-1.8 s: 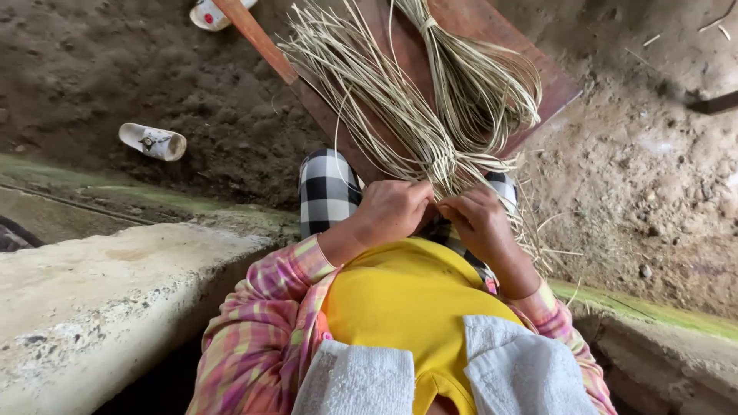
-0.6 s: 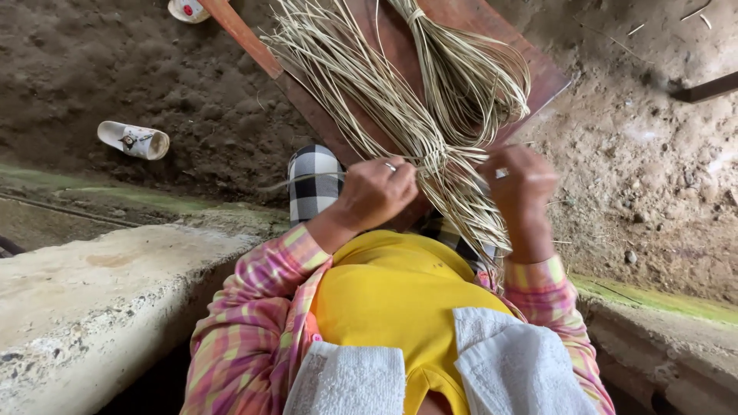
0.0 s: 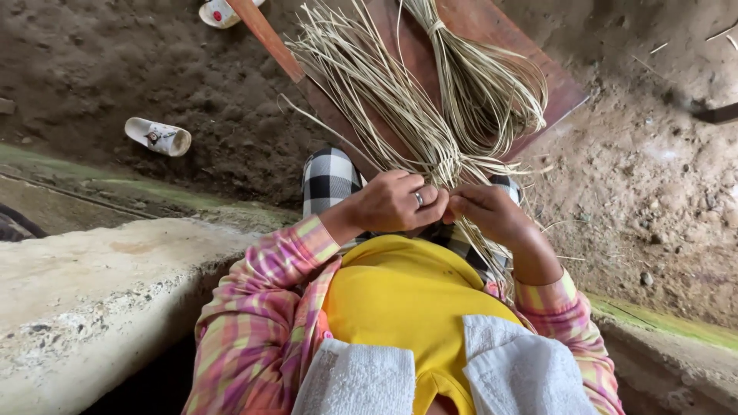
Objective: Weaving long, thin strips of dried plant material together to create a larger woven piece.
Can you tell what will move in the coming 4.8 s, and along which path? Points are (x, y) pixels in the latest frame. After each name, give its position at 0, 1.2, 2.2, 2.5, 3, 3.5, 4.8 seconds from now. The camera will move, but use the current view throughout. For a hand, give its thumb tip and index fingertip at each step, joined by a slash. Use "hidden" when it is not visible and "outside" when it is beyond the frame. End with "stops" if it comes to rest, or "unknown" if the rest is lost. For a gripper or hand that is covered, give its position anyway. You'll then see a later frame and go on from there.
partly woven piece of dried plant strips: (429, 150) (459, 154) (572, 145) stops
single thin dried plant strip: hidden hidden (513, 197) (499, 179) (492, 187) (495, 187) (534, 198)
left hand: (443, 201)/(442, 198) (388, 164)/(384, 164) (587, 141)/(587, 156) (514, 66)/(515, 82) (507, 155)/(504, 164) (503, 169)/(503, 168) (528, 221)/(535, 229)
right hand: (451, 200)/(443, 213) (545, 170)/(544, 172) (470, 219)/(470, 235) (489, 216)/(482, 224) (482, 218)/(470, 224) (475, 232)/(467, 242) (504, 251)/(490, 261)

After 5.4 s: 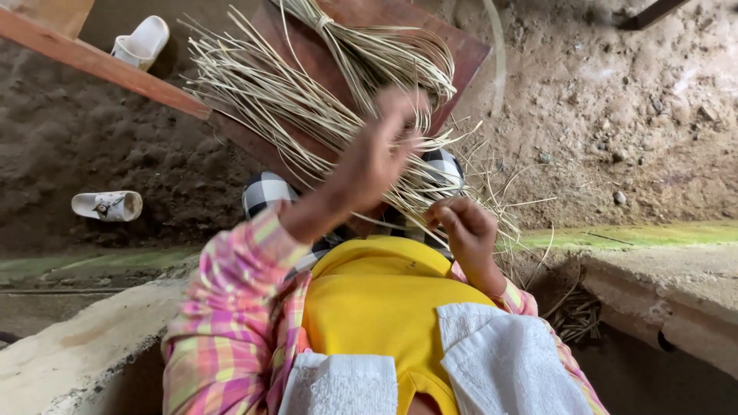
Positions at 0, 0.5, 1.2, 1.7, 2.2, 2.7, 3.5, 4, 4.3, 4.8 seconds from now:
partly woven piece of dried plant strips: (344, 136) (344, 136) (352, 159) (343, 152) (348, 155) (360, 156) (358, 153) (354, 139) (358, 136) (351, 133)
single thin dried plant strip: (413, 226) (400, 179) (305, 173) (361, 168) (246, 137) (273, 148) (313, 150) (367, 157) hidden hidden
left hand: (418, 137)/(432, 109) (395, 188)/(402, 190) (153, 130)/(159, 127) (354, 163)/(353, 164) (179, 139)/(189, 128) (215, 139)/(219, 137) (277, 135)/(282, 119) (363, 151)/(362, 158) (369, 159)/(368, 159) (374, 164)/(376, 164)
right hand: (439, 211)/(438, 218) (404, 189)/(406, 180) (419, 162)/(417, 161) (376, 164)/(377, 161) (383, 159)/(380, 154) (392, 153)/(388, 150) (389, 154)/(386, 150) (380, 155)/(380, 150) (382, 151)/(381, 148) (381, 170)/(380, 164)

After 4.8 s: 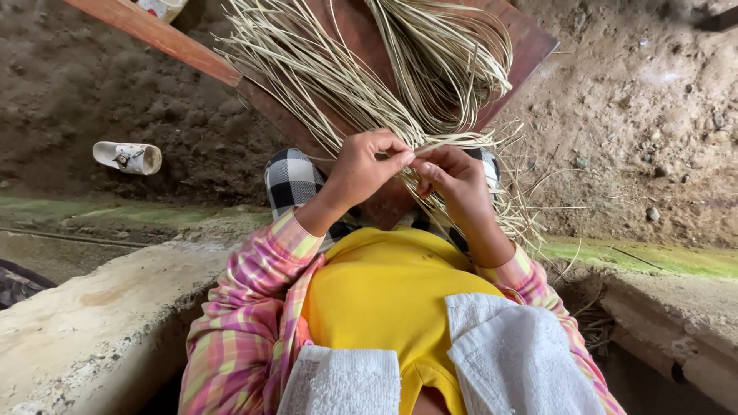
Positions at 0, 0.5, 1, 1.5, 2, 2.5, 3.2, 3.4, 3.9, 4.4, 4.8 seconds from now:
partly woven piece of dried plant strips: (397, 127) (398, 129) (401, 140) (397, 144) (404, 137) (399, 138) (411, 140) (402, 141) (402, 135) (403, 131) (399, 140)
left hand: (412, 158)/(414, 159) (416, 164)/(417, 166) (387, 123)/(389, 131) (389, 153)/(386, 163) (392, 156)/(393, 160) (409, 121)/(413, 118) (416, 135)/(420, 140) (385, 153)/(386, 154) (398, 147)/(401, 143) (399, 144)/(393, 144) (339, 133)/(342, 126)
right hand: (419, 165)/(418, 158) (423, 163)/(424, 165) (392, 215)/(391, 210) (570, 148)/(580, 132) (434, 148)/(436, 146) (382, 191)/(384, 179) (461, 125)/(461, 92) (438, 137)/(440, 135) (419, 148)/(419, 140) (416, 148)/(420, 139) (423, 151)/(427, 145)

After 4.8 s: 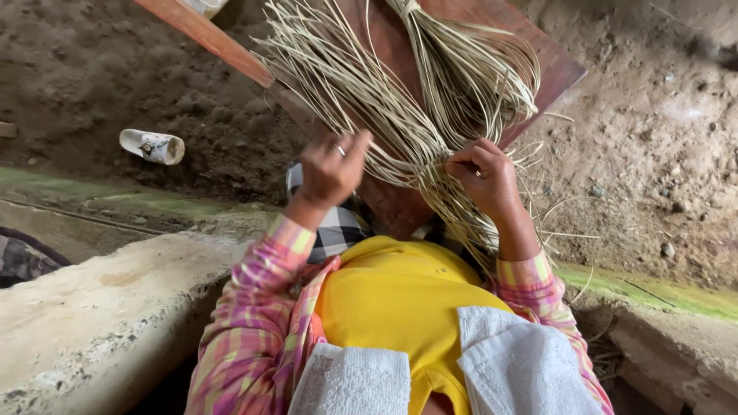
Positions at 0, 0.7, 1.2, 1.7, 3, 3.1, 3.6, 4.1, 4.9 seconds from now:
left hand: (365, 141)/(368, 134) (344, 127)/(344, 123) (397, 150)/(416, 138) (421, 161)/(424, 159) (434, 166)/(432, 157) (434, 164)/(431, 158) (422, 168)/(423, 164) (425, 170)/(428, 166) (417, 174)/(417, 174)
right hand: (445, 165)/(449, 159) (437, 163)/(439, 159) (443, 150)/(444, 147) (434, 162)/(436, 157) (435, 159)/(432, 151) (434, 160)/(431, 152) (438, 157)/(439, 151) (423, 194)/(428, 190) (420, 186)/(424, 183)

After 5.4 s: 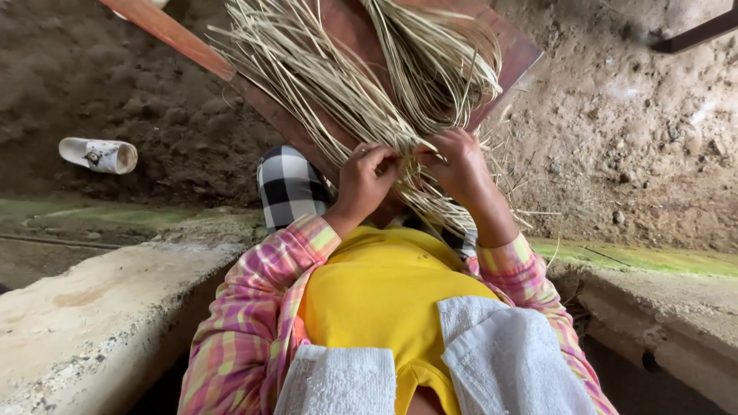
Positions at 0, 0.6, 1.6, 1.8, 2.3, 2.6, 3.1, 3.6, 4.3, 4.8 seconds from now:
left hand: (396, 157)/(396, 155) (398, 156)/(399, 152) (394, 160)/(392, 162) (399, 166)/(397, 165) (399, 159)/(396, 158) (402, 161)/(398, 159) (402, 161)/(395, 166) (401, 159)/(394, 162) (398, 159)/(390, 162) (397, 144)/(378, 166)
right hand: (418, 161)/(420, 153) (406, 167)/(418, 164) (400, 175)/(407, 174) (411, 178)/(422, 179) (410, 159)/(420, 151) (404, 166)/(411, 156) (406, 192)/(408, 180) (398, 177)/(410, 173) (415, 180)/(427, 165) (403, 167)/(421, 165)

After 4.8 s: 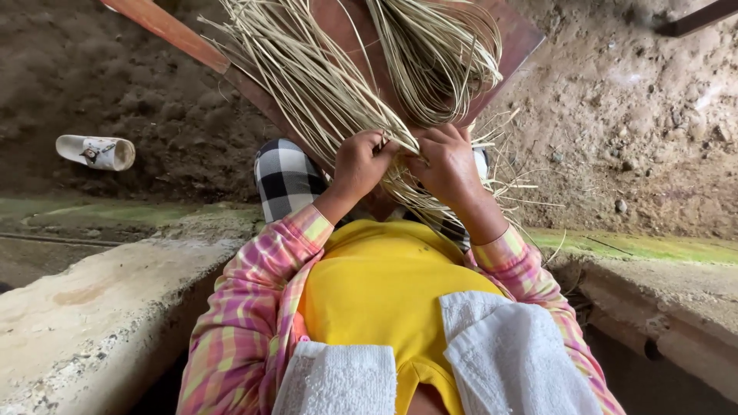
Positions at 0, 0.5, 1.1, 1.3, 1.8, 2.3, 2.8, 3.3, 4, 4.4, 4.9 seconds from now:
partly woven piece of dried plant strips: (385, 127) (378, 132) (376, 129) (381, 150) (390, 145) (373, 119) (366, 122) (372, 118) (386, 121) stops
single thin dried plant strip: hidden hidden hidden hidden hidden hidden hidden hidden (483, 101) (480, 103) (591, 237)
left hand: (396, 136)/(377, 160) (406, 153)/(392, 159) (397, 139)/(384, 148) (329, 27)/(331, 25) outside (447, 177)/(435, 142) (433, 185)/(432, 160) (427, 171)/(429, 164) (444, 162)/(447, 158) (430, 114)/(449, 99) (433, 104)/(448, 82)
right hand: (403, 160)/(421, 158) (395, 187)/(415, 192) (406, 192)/(409, 189) (419, 207)/(413, 203) (515, 223)/(519, 237) (448, 121)/(447, 114) (441, 73)/(441, 65) (450, 132)/(444, 124) (480, 98)/(485, 96) (479, 106)/(481, 106) outside

